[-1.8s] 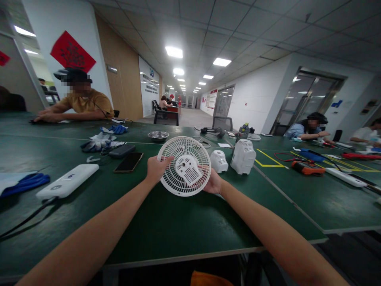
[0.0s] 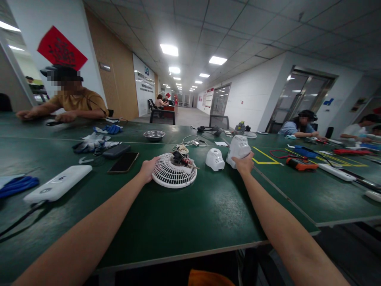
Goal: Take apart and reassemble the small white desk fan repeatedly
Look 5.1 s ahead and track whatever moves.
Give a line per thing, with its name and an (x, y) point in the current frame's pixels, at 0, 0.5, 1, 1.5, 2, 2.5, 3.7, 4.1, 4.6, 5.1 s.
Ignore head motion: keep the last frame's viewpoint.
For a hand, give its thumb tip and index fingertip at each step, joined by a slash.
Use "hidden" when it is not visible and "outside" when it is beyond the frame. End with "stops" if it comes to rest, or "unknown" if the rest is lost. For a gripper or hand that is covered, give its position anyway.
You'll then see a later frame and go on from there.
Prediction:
white vented motor cover: (215, 159) (215, 159) (229, 158) (231, 159) (231, 160) stops
white vented motor cover: (240, 145) (223, 137) (237, 139) (239, 141) (240, 141) (240, 141) (207, 153) (206, 157) (206, 156) (195, 153)
white vented motor cover: (235, 158) (218, 149) (233, 149) (234, 151) (235, 150) (235, 150) (237, 148) stops
left hand: (160, 158)/(160, 158) (160, 157)/(160, 158) (160, 157)/(161, 158) (161, 158)/(162, 159) (161, 158)/(162, 160) (162, 158)/(163, 160) (162, 158)/(163, 160) (163, 159)/(164, 161) (167, 159)/(165, 163) (167, 161)/(162, 161)
right hand: (233, 156)/(249, 151) (217, 151)/(234, 143) (231, 152)/(245, 145) (236, 150)/(250, 143) (237, 149)/(249, 142) (237, 149)/(249, 143) (209, 161)/(217, 153) (207, 166)/(216, 159) (209, 160)/(214, 154) (206, 154)/(203, 153)

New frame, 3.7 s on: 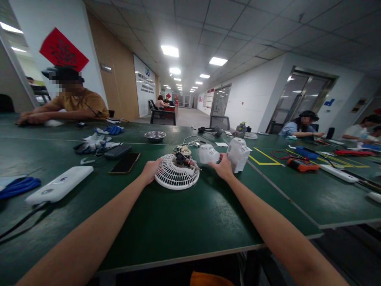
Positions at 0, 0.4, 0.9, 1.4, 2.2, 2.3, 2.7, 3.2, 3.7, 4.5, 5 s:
white fan grille with motor: (177, 170) (178, 171) (178, 171) (179, 176) (174, 187) (174, 187) (174, 187) (174, 187) (174, 187) (179, 182) (179, 184)
white vented motor cover: (208, 154) (207, 158) (207, 157) (197, 154) (189, 158) (189, 161) (189, 163) stops
left hand: (163, 159)/(165, 161) (165, 160)/(165, 162) (168, 160)/(166, 164) (169, 162)/(163, 161) (175, 164)/(182, 155) (174, 164)/(183, 157) (184, 172)/(185, 160) (184, 176)/(183, 165) (182, 177)/(186, 165) (181, 178)/(183, 149) (185, 180)/(187, 150)
right hand: (211, 162)/(219, 154) (208, 167)/(218, 160) (210, 161)/(216, 155) (207, 155)/(205, 154) (196, 170)/(200, 151) (196, 172)/(199, 151) (196, 173)/(197, 151) (193, 174)/(196, 149) (192, 178)/(194, 149) (195, 176)/(195, 152) (196, 179)/(194, 153)

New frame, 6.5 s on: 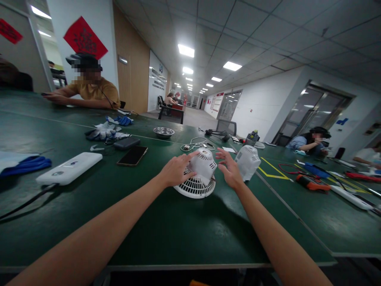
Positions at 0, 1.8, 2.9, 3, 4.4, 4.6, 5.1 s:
white fan grille with motor: (194, 180) (197, 169) (189, 165) stops
white vented motor cover: (245, 168) (245, 168) (246, 155) (236, 157) (248, 161) (248, 161) (253, 156)
white vented motor cover: (203, 165) (228, 156) (224, 168) (224, 168) (240, 171) (240, 170) hidden
white vented motor cover: (249, 156) (249, 156) (257, 146) (244, 144) (255, 151) (256, 150) (241, 144)
left hand: (196, 173)/(198, 152) (187, 160)/(184, 161) (179, 160)/(176, 160) stops
right hand: (218, 166)/(216, 150) (222, 166)/(230, 156) (243, 156)/(261, 155) (233, 156)/(250, 152) (249, 158)/(263, 153) (250, 159)/(266, 152) (244, 154)/(239, 152)

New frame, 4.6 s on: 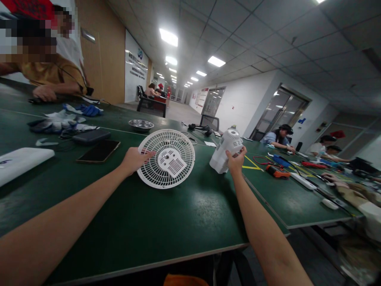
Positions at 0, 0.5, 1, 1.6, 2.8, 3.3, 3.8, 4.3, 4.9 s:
white vented motor cover: (232, 142) (218, 136) (215, 142) (214, 142) (214, 143) (214, 143) (210, 143) (196, 157) (194, 156)
right hand: (228, 151)/(242, 145) (222, 147)/(218, 145) (222, 149)/(210, 148) (222, 149)/(210, 149) (221, 149)/(210, 149) (221, 149)/(210, 148) (217, 149)/(208, 150) (193, 166)/(202, 156) (184, 160)/(175, 162)

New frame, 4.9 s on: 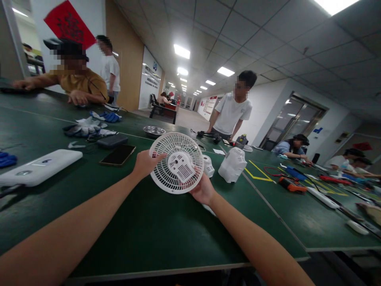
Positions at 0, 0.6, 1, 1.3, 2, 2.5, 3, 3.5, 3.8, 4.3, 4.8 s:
white fan grille with motor: (177, 163) (176, 171) (173, 177) (174, 177) (174, 177) (174, 177) (174, 177) (174, 178) (174, 178) (173, 181) (171, 187)
white vented motor cover: (208, 166) (208, 166) (203, 166) (207, 162) (213, 160) (213, 160) (211, 159) (202, 158) (197, 156) (184, 164) (185, 167)
right hand: (195, 167)/(186, 169) (194, 176)/(199, 161) (202, 169)/(207, 157) (212, 166)/(215, 159) (222, 163)/(213, 162) (221, 162)/(212, 162) (220, 162)/(210, 161) (209, 160)/(205, 159) (199, 164)/(206, 154) (188, 175)/(195, 154) (190, 178)/(195, 155)

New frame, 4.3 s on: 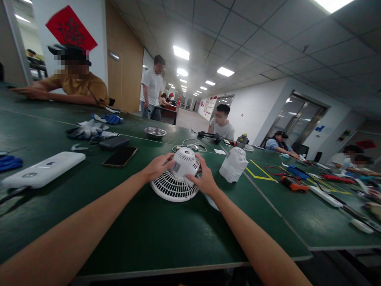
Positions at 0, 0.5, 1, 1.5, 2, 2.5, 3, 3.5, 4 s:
left hand: (176, 162)/(179, 158) (179, 176)/(178, 167) (179, 176)/(178, 167) (179, 180)/(180, 165) (181, 179)/(185, 150) (185, 182)/(188, 151) (185, 182)/(188, 152) (180, 186)/(186, 152) (183, 185)/(186, 152)
right hand: (189, 175)/(196, 155) (191, 178)/(196, 155) (191, 177)/(195, 155) (189, 179)/(194, 155) (192, 182)/(197, 155) (194, 184)/(194, 157) stops

